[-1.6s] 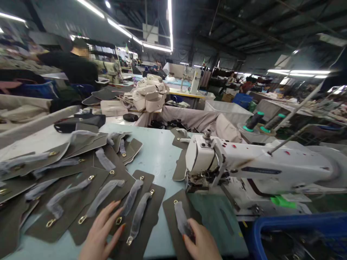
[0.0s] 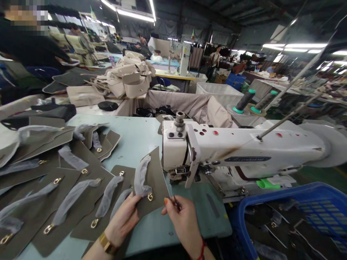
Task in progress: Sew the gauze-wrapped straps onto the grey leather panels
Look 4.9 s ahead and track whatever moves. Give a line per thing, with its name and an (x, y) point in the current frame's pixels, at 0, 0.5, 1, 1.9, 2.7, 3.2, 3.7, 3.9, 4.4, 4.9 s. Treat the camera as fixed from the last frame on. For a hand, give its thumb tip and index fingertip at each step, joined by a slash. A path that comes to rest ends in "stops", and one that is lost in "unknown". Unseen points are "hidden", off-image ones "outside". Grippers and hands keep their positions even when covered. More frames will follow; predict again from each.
grey leather panel with gauze-wrapped strap: (147, 183) (153, 170) (155, 167) (154, 166) (141, 173) (140, 192) (141, 190) (140, 189) (141, 189) (139, 192)
small dark thread snips: (176, 204) (177, 185) (177, 185) (174, 185) (174, 185) (177, 187) (179, 189) (176, 190) (178, 186) (179, 186)
left hand: (148, 193)/(148, 185) (154, 173)/(154, 170) unknown
right hand: (167, 198)/(164, 215) (171, 179)/(166, 192) (171, 180)/(165, 193) (168, 178)/(160, 192) (168, 178)/(163, 192) (173, 179)/(175, 190) (172, 183)/(175, 196) (171, 186)/(172, 198) (171, 182)/(167, 188) (173, 181)/(168, 185)

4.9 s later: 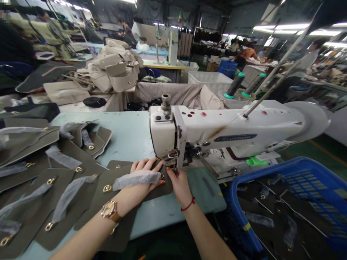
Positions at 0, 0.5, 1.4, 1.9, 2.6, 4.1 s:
small dark thread snips: (175, 172) (175, 171) (161, 169) (152, 167) (181, 190) (176, 174)

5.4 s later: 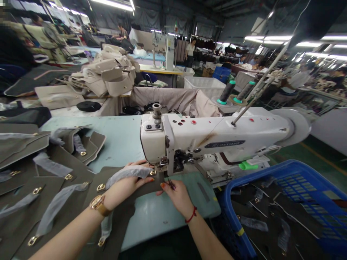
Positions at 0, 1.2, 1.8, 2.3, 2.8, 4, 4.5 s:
grey leather panel with gauze-wrapped strap: (128, 181) (127, 181) (128, 176) (125, 171) hidden (126, 177) (126, 177)
small dark thread snips: (171, 185) (170, 185) (170, 179) (168, 175) (169, 175) (168, 177) (170, 178)
left hand: (152, 178)/(153, 170) (152, 178)/(154, 169) (151, 170)/(150, 167) (149, 165)/(147, 167) unknown
right hand: (162, 183)/(159, 193) (162, 182)/(162, 195) (162, 174)/(160, 188) (161, 171)/(159, 182) (161, 170)/(161, 186) (161, 172)/(162, 186) (163, 172)/(162, 184)

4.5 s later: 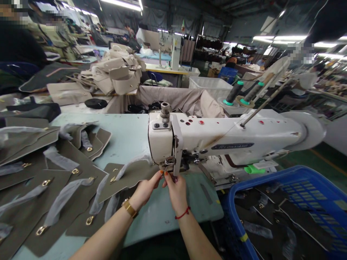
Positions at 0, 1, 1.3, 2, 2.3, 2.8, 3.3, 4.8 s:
grey leather panel with gauze-wrapped strap: (132, 176) (132, 176) (132, 176) (132, 176) (132, 176) (132, 191) (132, 207) (161, 211)
small dark thread snips: (173, 178) (173, 182) (173, 184) (175, 186) (175, 184) (163, 178) (165, 180) (174, 179)
left hand: (162, 170)/(155, 184) (161, 166)/(158, 178) (161, 167)/(160, 177) unknown
right hand: (167, 172)/(165, 183) (166, 175)/(165, 188) (165, 179)/(165, 193) (168, 182)/(166, 192) (170, 181)/(166, 187) (157, 173)/(156, 181) (158, 176)/(158, 185) (166, 178)/(170, 186)

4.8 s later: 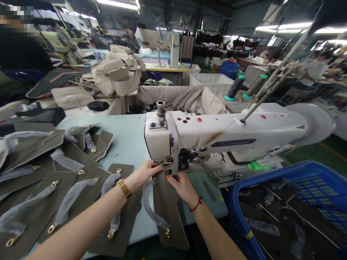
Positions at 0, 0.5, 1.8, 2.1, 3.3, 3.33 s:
grey leather panel with gauze-wrapped strap: (164, 209) (164, 210) (159, 211) (160, 210) (156, 182) (156, 183)
small dark thread snips: (176, 178) (175, 179) (178, 196) (179, 195) (173, 174) (174, 175)
left hand: (166, 168)/(169, 167) (165, 168)/(165, 170) (164, 186)/(164, 187) (164, 186)/(165, 182) (162, 165)/(163, 161) (162, 166)/(163, 162)
right hand: (168, 176)/(172, 185) (167, 180)/(171, 187) (167, 194)/(166, 197) (168, 192)/(166, 196) (166, 171)/(165, 168) (167, 171)/(165, 169)

